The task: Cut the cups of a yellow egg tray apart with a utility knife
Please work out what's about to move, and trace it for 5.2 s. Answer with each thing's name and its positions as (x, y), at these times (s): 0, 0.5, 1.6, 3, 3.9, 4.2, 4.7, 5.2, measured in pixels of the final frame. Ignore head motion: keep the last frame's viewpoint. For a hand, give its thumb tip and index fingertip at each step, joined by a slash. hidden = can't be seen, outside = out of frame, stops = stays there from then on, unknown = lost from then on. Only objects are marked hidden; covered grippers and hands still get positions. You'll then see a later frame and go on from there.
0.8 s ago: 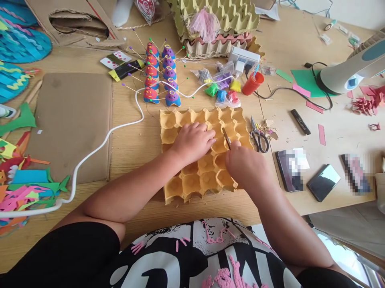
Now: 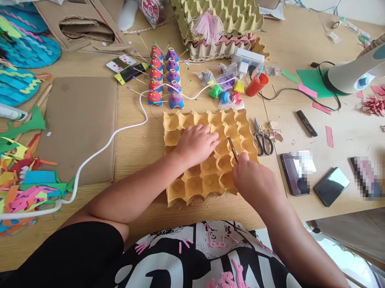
right hand: (243, 167)/(241, 168) (240, 162)/(240, 165) (238, 159)/(238, 161) unknown

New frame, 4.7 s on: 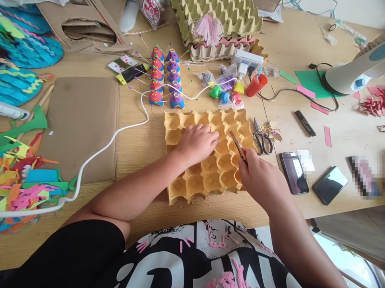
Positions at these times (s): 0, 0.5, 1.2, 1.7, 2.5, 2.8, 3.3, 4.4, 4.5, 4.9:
red utility knife: (240, 150) (236, 151) (236, 154) (239, 159) (236, 152) (236, 152) (234, 158) (236, 150) (235, 150) (264, 162)
right hand: (242, 160)/(242, 159) (241, 163)/(242, 167) (244, 169)/(242, 176) (249, 174)/(248, 181) (244, 167)/(241, 173) (250, 170)/(244, 175) (247, 174)/(243, 181) (242, 165)/(238, 147) (241, 165)/(238, 147) (262, 168)/(262, 158)

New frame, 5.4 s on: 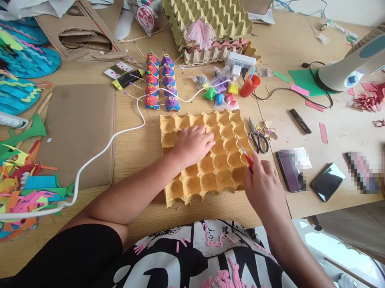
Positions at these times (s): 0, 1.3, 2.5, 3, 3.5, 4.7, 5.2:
red utility knife: (248, 159) (240, 165) (236, 154) (233, 155) (229, 154) (227, 148) (227, 147)
right hand: (247, 169)/(251, 153) (244, 186)/(243, 171) (242, 167)/(237, 149) (238, 170)/(233, 151) (231, 167)/(231, 146) (231, 162)/(228, 141) (230, 160)/(228, 142)

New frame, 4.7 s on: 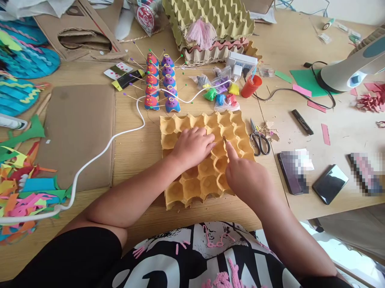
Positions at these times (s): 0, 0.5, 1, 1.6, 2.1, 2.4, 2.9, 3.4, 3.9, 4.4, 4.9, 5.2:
right hand: (232, 164)/(229, 142) (231, 162)/(228, 143) (233, 163)/(229, 143) (232, 161)/(228, 142) (232, 162)/(229, 144) (230, 155)/(227, 137) (229, 157)/(227, 139) (231, 158)/(228, 139) (233, 164)/(229, 144) (234, 163)/(230, 144) (231, 162)/(229, 143) (232, 159)/(228, 141)

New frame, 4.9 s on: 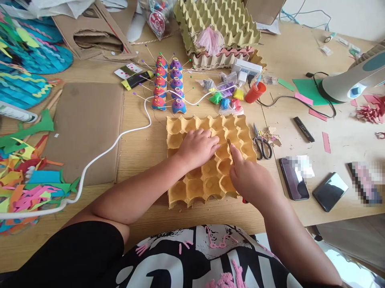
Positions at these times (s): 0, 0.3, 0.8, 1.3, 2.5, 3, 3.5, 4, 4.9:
right hand: (235, 165)/(233, 146) (235, 161)/(232, 144) (235, 166)/(232, 147) (236, 167)/(233, 148) (237, 156)/(230, 142) (236, 162)/(232, 145) stops

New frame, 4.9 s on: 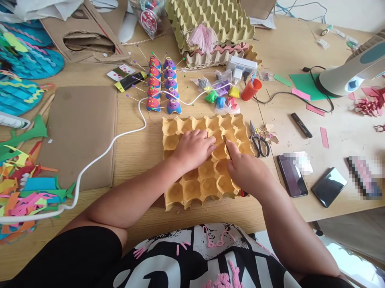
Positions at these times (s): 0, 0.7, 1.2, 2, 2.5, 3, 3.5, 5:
right hand: (233, 161)/(229, 144) (233, 169)/(230, 149) (231, 160)/(228, 142) (234, 163)/(230, 147) stops

